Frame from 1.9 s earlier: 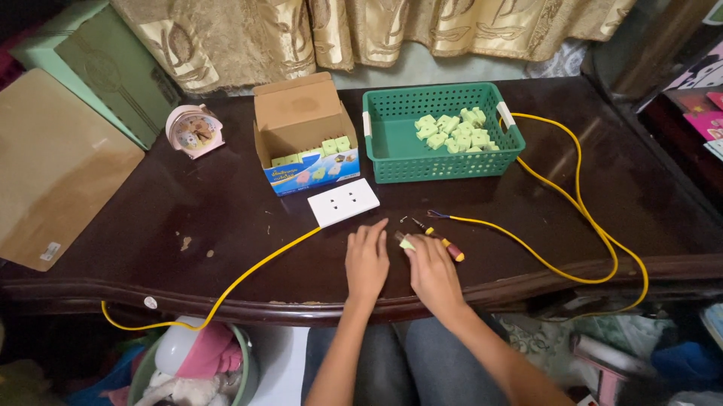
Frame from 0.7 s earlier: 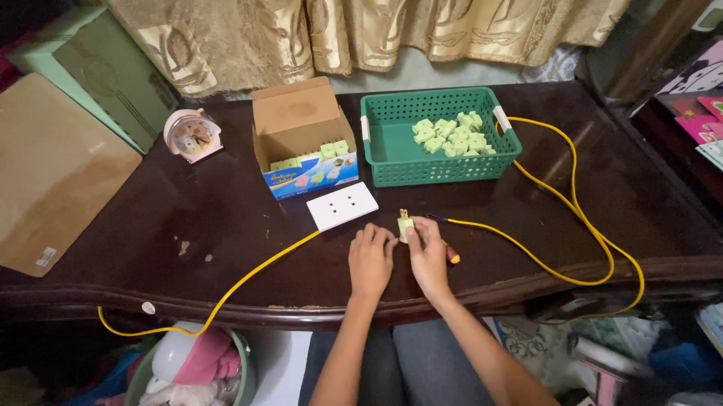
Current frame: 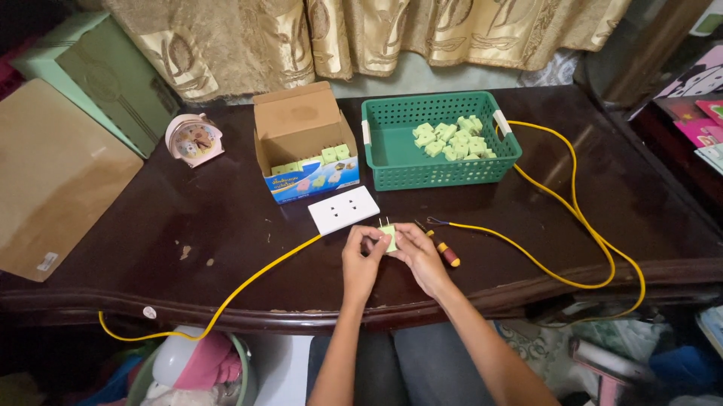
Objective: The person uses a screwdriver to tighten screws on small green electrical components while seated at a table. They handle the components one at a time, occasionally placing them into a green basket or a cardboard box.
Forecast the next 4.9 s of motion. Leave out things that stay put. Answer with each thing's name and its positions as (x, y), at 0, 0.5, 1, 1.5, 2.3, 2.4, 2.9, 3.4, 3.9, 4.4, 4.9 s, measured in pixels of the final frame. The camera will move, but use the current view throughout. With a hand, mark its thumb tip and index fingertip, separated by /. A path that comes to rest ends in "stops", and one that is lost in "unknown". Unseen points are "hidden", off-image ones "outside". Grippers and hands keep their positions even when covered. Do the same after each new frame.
light green electrical plug: (389, 237) (398, 226) (381, 223) (377, 224) (380, 225) (382, 226) (386, 229) (392, 228) (391, 229) stops
red and yellow screwdriver: (444, 250) (444, 250) (444, 250) (444, 250) (444, 250) (444, 250) (444, 250) (444, 250) (444, 250) (444, 250) (431, 230)
left hand: (388, 238)/(381, 237) (400, 238)/(397, 228) (386, 230)/(381, 222) (382, 231)/(375, 220) (385, 234)/(378, 224) (387, 234)/(381, 223) (390, 237)/(386, 225) (392, 238)/(391, 226) (391, 239)/(390, 227) stops
right hand: (397, 233)/(388, 226) (407, 227)/(401, 220) (389, 240)/(384, 223) (405, 229)/(409, 223) (397, 234)/(400, 235) (397, 234)/(401, 236) (392, 238)/(394, 236) (396, 232)/(400, 231) (396, 234)/(401, 233) (393, 236)/(399, 236) (419, 239)/(426, 225)

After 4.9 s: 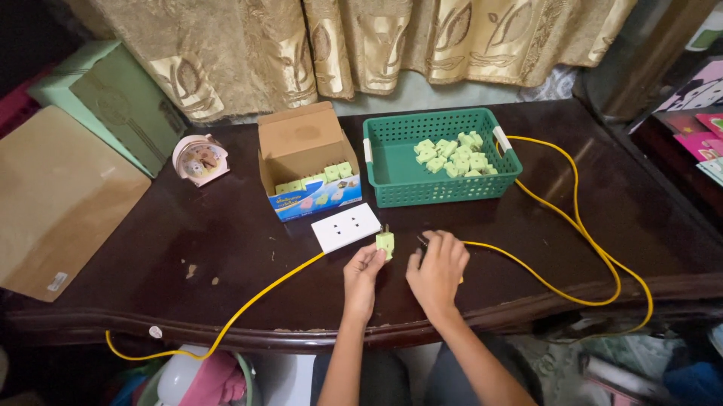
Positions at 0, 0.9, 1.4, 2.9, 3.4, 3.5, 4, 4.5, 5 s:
red and yellow screwdriver: (427, 245) (404, 262) (405, 263) (405, 263) (405, 266) (405, 265) (405, 267) (404, 263) (395, 259)
right hand: (418, 252)/(425, 238) (394, 264)/(401, 255) (390, 267)/(400, 249) (393, 268)/(405, 257) (392, 270)/(405, 258) (392, 267)/(406, 258) (393, 271)/(407, 260) (393, 262)/(401, 250) (396, 262)/(402, 266)

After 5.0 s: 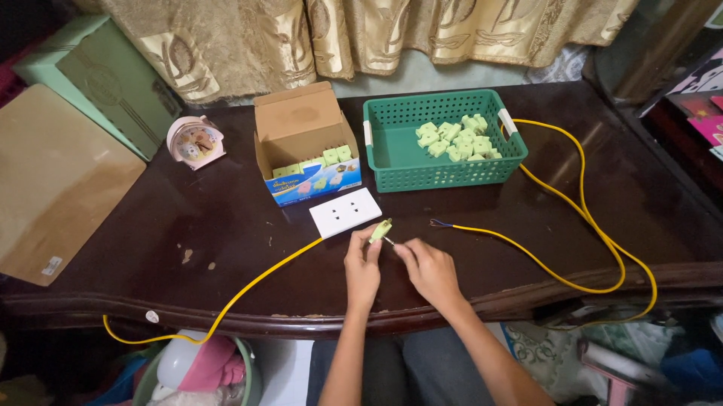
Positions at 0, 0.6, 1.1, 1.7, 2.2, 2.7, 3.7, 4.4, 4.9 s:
light green electrical plug: (381, 230) (382, 230) (385, 229) (382, 227) (382, 233) (384, 237) (373, 247) (326, 149) (321, 167)
red and yellow screwdriver: (398, 246) (406, 249) (400, 241) (404, 246) (404, 250) (398, 253) (409, 263) (416, 260) (419, 260)
left hand: (376, 240)/(379, 230) (378, 240)/(380, 228) (380, 237)/(383, 227) (377, 236)/(379, 225) (377, 241)/(380, 230) (377, 246)/(381, 235) (373, 251)/(366, 242) (329, 145)/(315, 140) (320, 168)/(329, 158)
right hand: (398, 249)/(404, 253) (398, 253)/(406, 248) (403, 245)/(408, 249) (395, 251)/(406, 243) (396, 252)/(404, 249) (401, 254)/(405, 261) (398, 265)/(405, 259) (406, 262)/(411, 261) (407, 261)/(413, 259)

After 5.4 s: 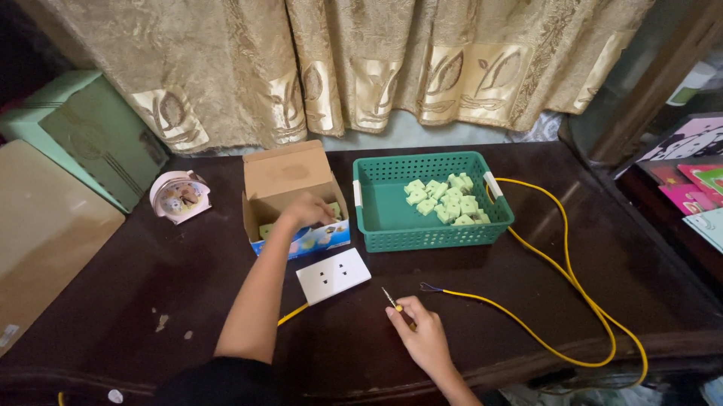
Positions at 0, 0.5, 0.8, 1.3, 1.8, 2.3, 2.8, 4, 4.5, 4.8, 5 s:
red and yellow screwdriver: (401, 311) (400, 312) (401, 312) (401, 312) (403, 314) (420, 299) (434, 282) (395, 277) stops
light green electrical plug: hidden hidden hidden hidden (418, 213) (425, 255) (392, 297) stops
left hand: (331, 223)/(335, 218) (324, 220)/(321, 230) (315, 196)/(319, 204) (417, 224)/(434, 230) (409, 223)/(417, 226) (417, 270)/(420, 247) (392, 314)/(387, 287) (394, 314)/(390, 294) stops
right hand: (389, 312)/(395, 311) (388, 313)/(394, 312) (388, 313)/(395, 313) (390, 314)/(395, 313) (392, 315)/(397, 314) (417, 304)/(417, 287) (421, 282)/(440, 263) (400, 277)/(388, 249) (393, 272)/(389, 262) (398, 269)/(387, 249) (399, 267)/(385, 245)

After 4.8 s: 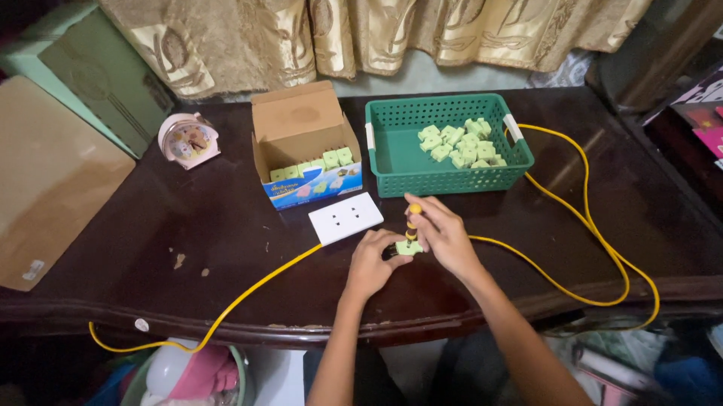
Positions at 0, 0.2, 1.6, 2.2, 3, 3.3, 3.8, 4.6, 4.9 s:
right hand: (417, 215)/(406, 195) (418, 214)/(405, 191) (410, 216)/(422, 206) (408, 213)/(415, 206) (410, 216)/(425, 206) (416, 213)/(414, 205) (413, 211)/(418, 202) (419, 202)/(405, 193) (407, 214)/(416, 205)

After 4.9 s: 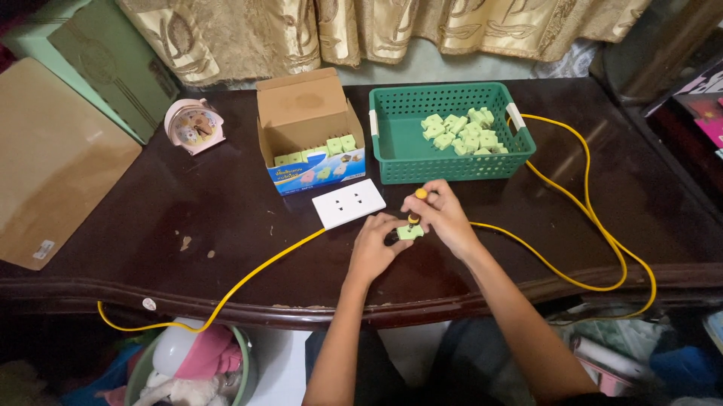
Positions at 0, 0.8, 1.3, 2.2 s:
right hand: (409, 200)/(419, 191) (427, 183)/(409, 179) (420, 190)/(405, 183) (414, 194)/(413, 187)

